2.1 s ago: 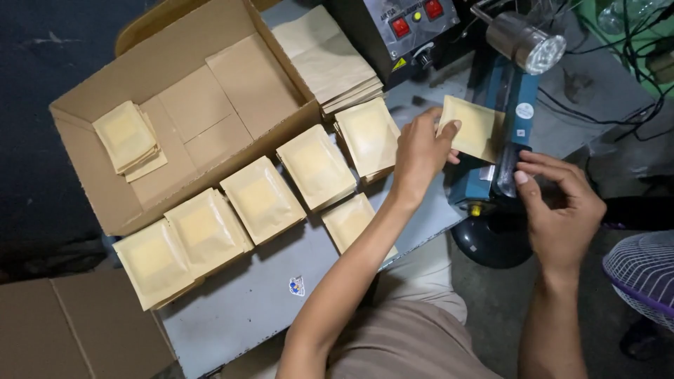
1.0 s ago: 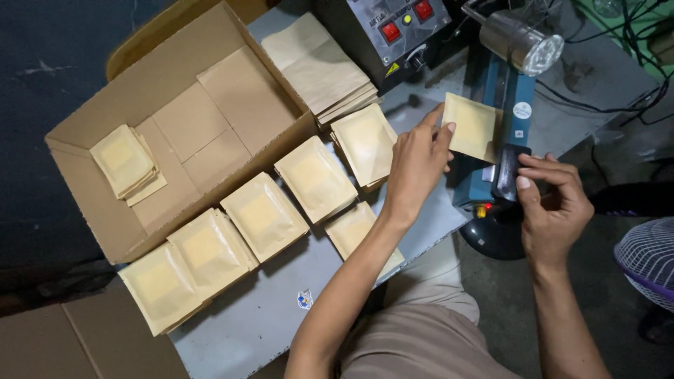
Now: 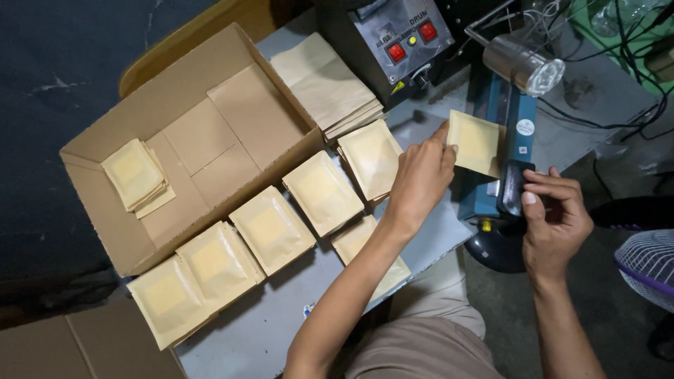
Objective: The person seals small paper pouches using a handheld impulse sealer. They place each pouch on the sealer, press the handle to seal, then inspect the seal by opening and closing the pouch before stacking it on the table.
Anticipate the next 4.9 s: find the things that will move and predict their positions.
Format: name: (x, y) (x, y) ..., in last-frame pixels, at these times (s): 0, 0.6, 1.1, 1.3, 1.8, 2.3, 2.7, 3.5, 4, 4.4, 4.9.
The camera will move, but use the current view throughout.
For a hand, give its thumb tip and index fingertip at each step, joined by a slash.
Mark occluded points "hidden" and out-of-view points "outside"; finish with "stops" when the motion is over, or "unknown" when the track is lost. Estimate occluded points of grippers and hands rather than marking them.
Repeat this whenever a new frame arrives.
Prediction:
small kraft paper pouch: (474, 143) (473, 144) (474, 145) (475, 145) (475, 146) (476, 147) (478, 146) (479, 146) (478, 151) (479, 155) (478, 181)
blue impulse sealer with black handle: (519, 147) (521, 147) (522, 148) (523, 148) (522, 148) (523, 149) (525, 148) (526, 148) (526, 151) (530, 146) (543, 137)
left hand: (451, 147)/(452, 121) (457, 151)/(447, 123) (461, 154)/(446, 115) (471, 173)/(448, 112) (462, 178)/(454, 116) (458, 175)/(464, 128) (448, 172)/(461, 124) (421, 174)/(465, 133) (421, 179)/(469, 141) (431, 168)/(463, 157) (456, 163)/(437, 166)
right hand: (528, 192)/(531, 188) (530, 193)/(532, 189) (532, 192)/(534, 188) (532, 193)/(534, 189) (533, 192)/(534, 188) (533, 193)/(535, 189) (535, 191)/(538, 189) (537, 195)/(539, 189) (538, 195)/(541, 191) (552, 187)/(555, 182) (576, 169)/(585, 162)

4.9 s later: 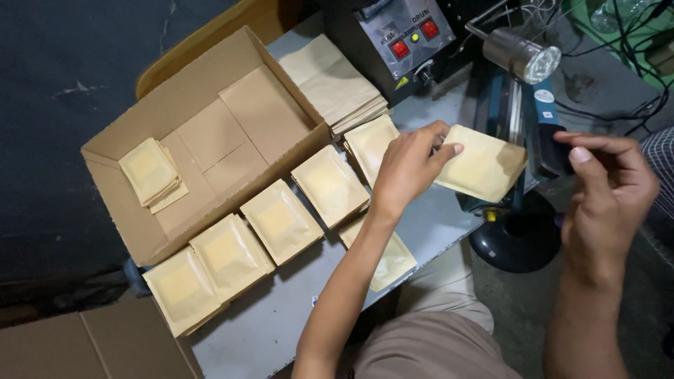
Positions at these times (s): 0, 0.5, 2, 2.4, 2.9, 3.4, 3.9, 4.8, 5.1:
small kraft paper pouch: (480, 164) (484, 146) (482, 135) (478, 134) stops
blue impulse sealer with black handle: (542, 119) (540, 125) (530, 133) (524, 133) (522, 133) stops
left hand: (459, 147)/(441, 151) (457, 130)/(444, 136) (460, 133)/(451, 103) (456, 134)/(451, 101) (453, 134)/(453, 104) (456, 138)/(453, 105) (449, 137)/(449, 107) (458, 154)/(447, 106) (460, 155)/(448, 109)
right hand: (574, 148)/(583, 141) (551, 166)/(562, 159) (532, 181)/(540, 181) stops

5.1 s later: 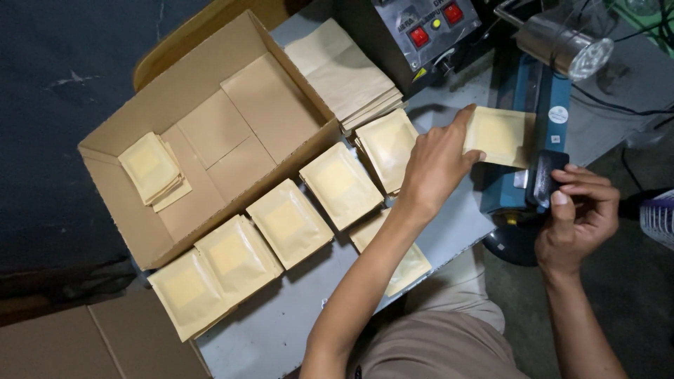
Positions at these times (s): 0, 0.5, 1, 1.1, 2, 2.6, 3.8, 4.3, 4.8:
small kraft paper pouch: (499, 137) (501, 136) (502, 137) (501, 137) (515, 137) (489, 142) (225, 187) (237, 197) (253, 203)
blue impulse sealer with black handle: (553, 136) (556, 136) (559, 138) (561, 138) (599, 148) (638, 150) (380, 222) stops
left hand: (483, 157)/(471, 105) (480, 159)/(476, 107) (484, 165)/(479, 114) (483, 167)/(481, 115) (472, 157)/(511, 114) (460, 168)/(444, 162) (208, 165)/(211, 169) (217, 175)/(220, 190) (236, 189)/(239, 185)
right hand: (561, 191)/(569, 191) (563, 190)/(571, 191) (566, 195)/(573, 190) (566, 193)/(573, 191) (583, 198)/(589, 198) (628, 182)/(631, 178) (261, 144)/(239, 149) (254, 165)/(253, 176) (263, 161)/(269, 180)

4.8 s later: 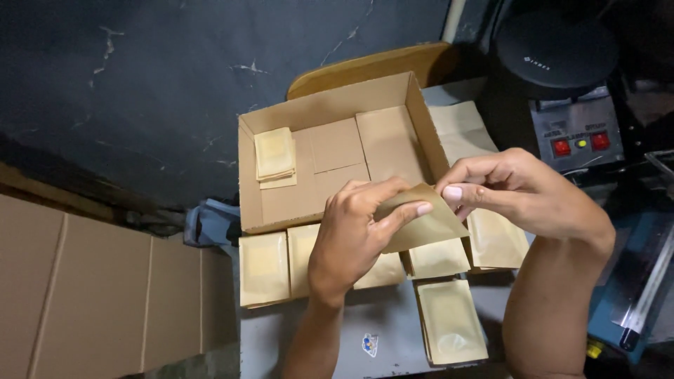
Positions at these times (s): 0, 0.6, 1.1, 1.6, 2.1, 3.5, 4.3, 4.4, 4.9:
small kraft paper pouch: (421, 221) (426, 222) (410, 207) (412, 204) (398, 194) (385, 169) (394, 114) (390, 114) (417, 143)
left hand: (428, 206)/(414, 203) (429, 202)/(406, 212) (394, 170)/(398, 184) (403, 172)/(403, 186) (371, 155)/(370, 180) (345, 153)/(355, 165) (404, 177)/(370, 154) (396, 175)/(368, 150) (407, 186)/(388, 194)
right hand: (447, 195)/(434, 209) (440, 187)/(449, 204) (429, 182)/(429, 189) (418, 178)/(424, 179) (452, 150)/(431, 148) (414, 162)/(420, 171) (411, 174)/(430, 144) (414, 175)/(426, 140) (425, 150)/(448, 159)

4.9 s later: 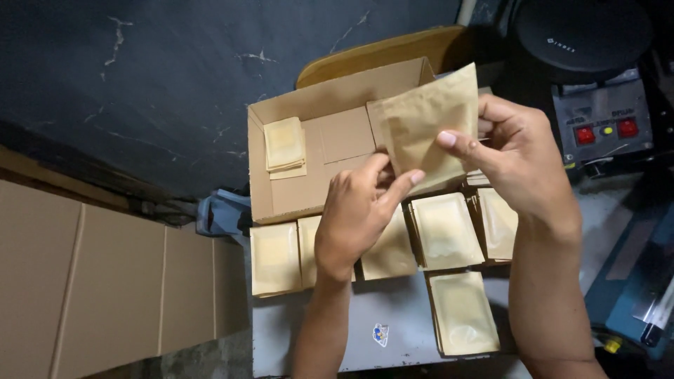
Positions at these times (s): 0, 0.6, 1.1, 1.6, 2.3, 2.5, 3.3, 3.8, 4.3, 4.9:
small kraft paper pouch: (430, 131) (424, 171) (428, 183) (424, 188) (436, 180) (430, 173) (364, 230) (375, 290) (399, 329) (394, 323)
left hand: (420, 175)/(400, 184) (397, 153)/(390, 176) (409, 161)/(397, 182) (399, 158)/(399, 176) (422, 192)/(413, 174) (402, 177)/(398, 183) (340, 226)/(353, 248) (344, 311)/(354, 316) (370, 338)/(367, 326) (373, 336)/(365, 316)
right hand: (439, 138)/(463, 147) (439, 140)/(461, 170) (446, 132)/(448, 159) (431, 148)/(432, 159) (451, 120)/(447, 151) (428, 163)/(441, 149) (373, 290)/(362, 274) (391, 334)/(380, 318) (413, 345)/(406, 332) (408, 348)/(409, 321)

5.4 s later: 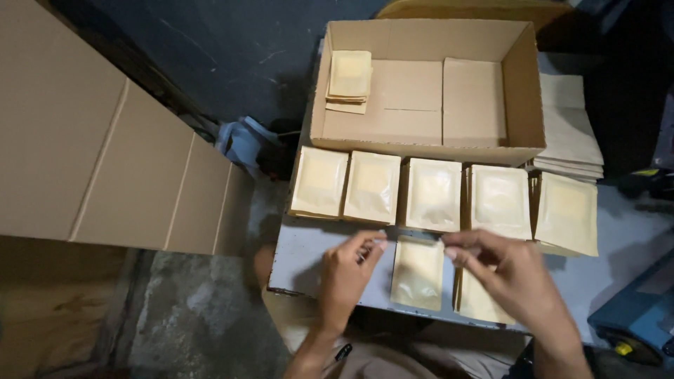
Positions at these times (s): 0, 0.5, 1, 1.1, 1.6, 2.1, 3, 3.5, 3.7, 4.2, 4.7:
small kraft paper pouch: (350, 74) (350, 74) (350, 74) (348, 74) (353, 70) (367, 71) (449, 171) (481, 176) (494, 178) (525, 221) (625, 232)
left hand: (382, 245)/(381, 235) (332, 133)/(338, 120) (326, 136)/(331, 135) (326, 137)/(330, 135) (329, 135)/(330, 134) (332, 88)/(329, 79) (449, 152)/(447, 158) (470, 183)/(452, 157) (491, 184)/(475, 170) (518, 223)/(508, 216) (637, 217)/(614, 209)
right hand: (449, 256)/(443, 243) (397, 94)/(393, 88) (353, 76)/(363, 65) (351, 81)/(358, 62) (359, 68)/(365, 67) (385, 92)/(386, 79) (470, 141)/(476, 137) (522, 159)/(535, 144) (526, 180)/(540, 166) (611, 203)/(584, 234) (666, 276)/(647, 292)

